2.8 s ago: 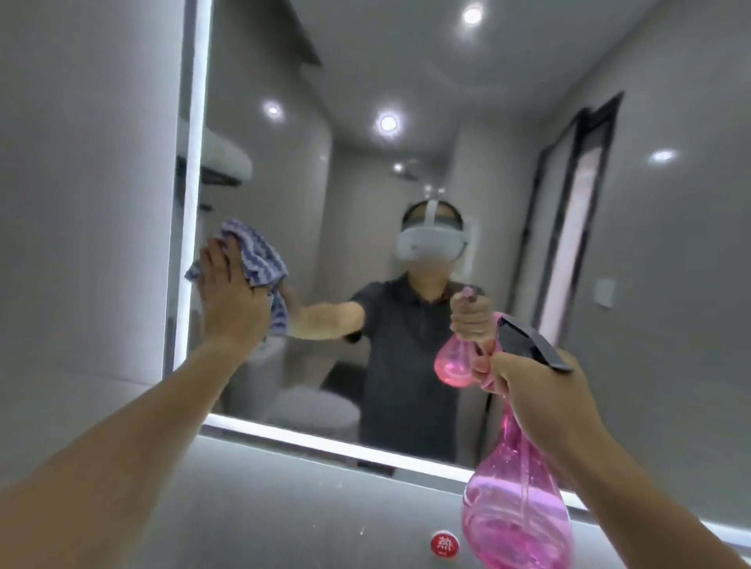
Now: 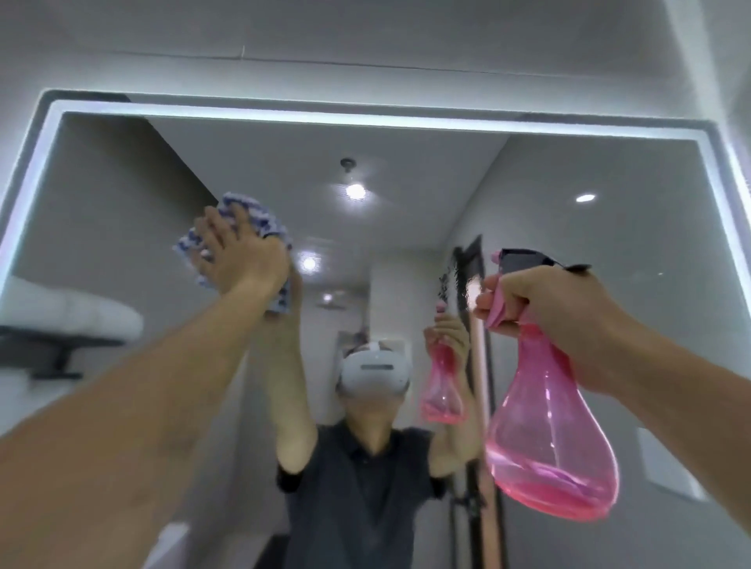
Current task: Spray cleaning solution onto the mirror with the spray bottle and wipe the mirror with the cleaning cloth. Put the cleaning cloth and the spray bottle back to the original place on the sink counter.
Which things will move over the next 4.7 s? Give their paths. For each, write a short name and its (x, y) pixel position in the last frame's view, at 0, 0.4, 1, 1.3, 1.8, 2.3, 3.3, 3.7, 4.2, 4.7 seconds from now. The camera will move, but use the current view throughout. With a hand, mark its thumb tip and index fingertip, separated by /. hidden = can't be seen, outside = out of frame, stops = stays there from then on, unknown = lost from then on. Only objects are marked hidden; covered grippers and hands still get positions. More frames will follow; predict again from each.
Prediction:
blue and white striped cloth: hidden hidden (281, 295) (135, 404) (20, 351) (14, 479) outside outside hidden hidden
pink spray bottle: (546, 405) (595, 401) (425, 473) outside outside outside outside hidden hidden hidden
right hand: (480, 305)/(474, 309) (515, 295)/(504, 290) (323, 367)/(296, 402) (221, 461)/(210, 444) (51, 531)/(22, 533) outside outside unknown

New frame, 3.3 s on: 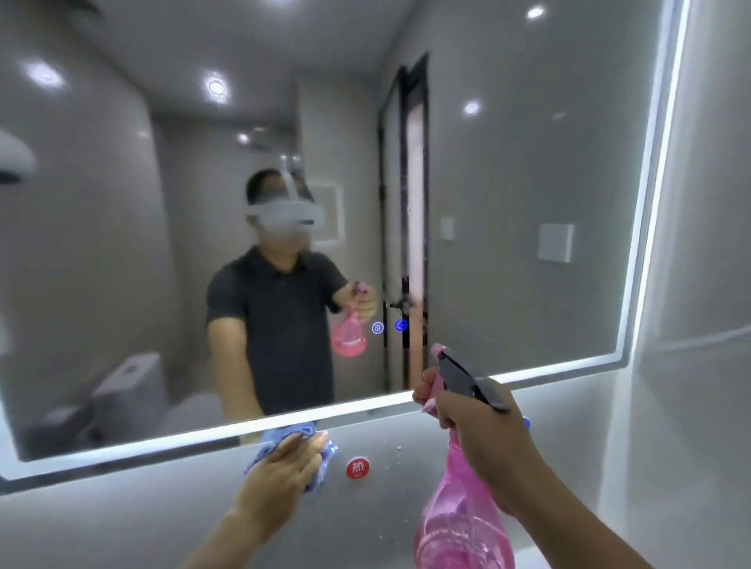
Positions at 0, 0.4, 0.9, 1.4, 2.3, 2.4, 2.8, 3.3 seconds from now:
blue and white striped cloth: (296, 455) (348, 528) outside outside outside outside (632, 525) (624, 529)
pink spray bottle: (461, 493) outside outside outside outside outside outside (686, 566)
left hand: (308, 457)/(320, 449) (334, 492)/(354, 494) outside outside outside outside (615, 504)/(589, 513) outside/(594, 563)
right hand: (426, 403)/(416, 387) (434, 561)/(397, 513) outside outside outside outside (722, 525)/(732, 536) (648, 522)/(668, 550)

